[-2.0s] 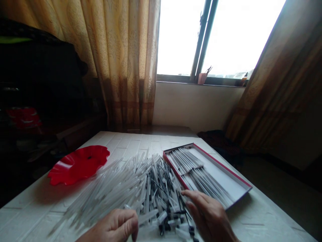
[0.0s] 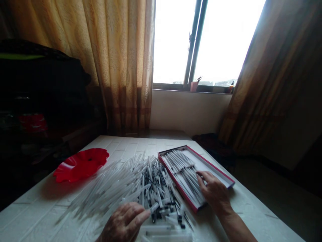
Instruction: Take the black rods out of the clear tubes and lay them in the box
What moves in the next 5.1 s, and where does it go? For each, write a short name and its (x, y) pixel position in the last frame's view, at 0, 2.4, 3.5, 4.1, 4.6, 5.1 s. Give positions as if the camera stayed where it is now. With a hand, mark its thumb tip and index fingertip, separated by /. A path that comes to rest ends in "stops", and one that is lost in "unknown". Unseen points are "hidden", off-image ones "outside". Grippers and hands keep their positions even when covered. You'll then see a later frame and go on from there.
right hand: (198, 175)/(194, 173) (155, 174)/(154, 174) (156, 179)/(156, 182) (159, 184)/(153, 181) (155, 179)/(155, 185) (153, 173)/(156, 179)

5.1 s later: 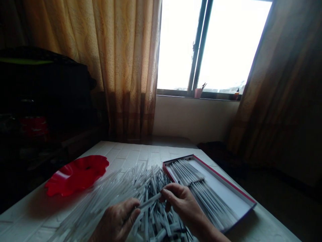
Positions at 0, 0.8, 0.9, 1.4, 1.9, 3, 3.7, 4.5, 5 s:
clear plastic tube: (149, 201) (133, 194) (132, 196) (136, 197) (133, 201) hidden hidden hidden hidden
clear plastic tube: hidden hidden hidden hidden hidden hidden hidden (149, 207) (146, 199)
thin black rod: hidden hidden hidden hidden hidden hidden hidden (153, 203) (150, 197)
left hand: (138, 211)/(141, 214) (131, 193)/(137, 181) (131, 194)/(137, 180) (137, 201)/(138, 182) (138, 199)/(135, 198) (130, 200)/(135, 193) (133, 205)/(139, 201) (142, 221)/(144, 207) (137, 208)/(138, 204)
right hand: (160, 189)/(162, 197) (162, 209)/(161, 219) (161, 213)/(161, 221) (159, 209)/(160, 221) (157, 215)/(159, 227) (190, 195)/(189, 198) (191, 188)/(190, 190) (156, 195)/(159, 199) (161, 186)/(163, 190)

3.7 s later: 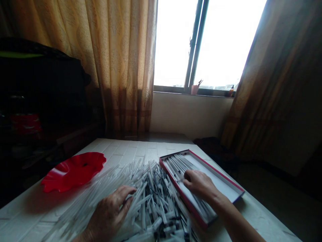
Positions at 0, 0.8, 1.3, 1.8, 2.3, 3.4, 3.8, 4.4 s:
clear plastic tube: hidden (146, 198) (144, 191) (142, 189) stops
thin black rod: hidden (150, 194) (147, 189) stops
left hand: (131, 197)/(137, 193) (140, 211)/(142, 199) (135, 199)/(136, 196) (131, 194)/(131, 198) (132, 196)/(131, 194) stops
right hand: (187, 180)/(185, 182) (153, 187)/(156, 190) (158, 179)/(160, 182) (157, 183)/(159, 184) stops

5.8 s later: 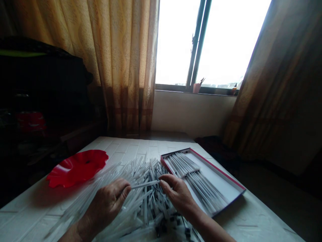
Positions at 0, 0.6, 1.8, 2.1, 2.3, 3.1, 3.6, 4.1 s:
clear plastic tube: (142, 185) (138, 181) (136, 188) (131, 204) (141, 199) hidden hidden hidden
thin black rod: (146, 184) (178, 164) hidden hidden hidden hidden hidden hidden
left hand: (129, 188)/(130, 193) (128, 186)/(129, 186) (131, 187)/(134, 186) (133, 190)/(137, 199) (138, 204)/(139, 208) (132, 198)/(123, 214) (126, 189)/(133, 180) (126, 189)/(131, 183)
right hand: (159, 183)/(156, 183) (187, 156)/(188, 160) (157, 193)/(154, 195) (149, 208)/(148, 213) (154, 196)/(148, 186) (165, 190)/(172, 200) (171, 170)/(165, 168) (198, 177)/(197, 180)

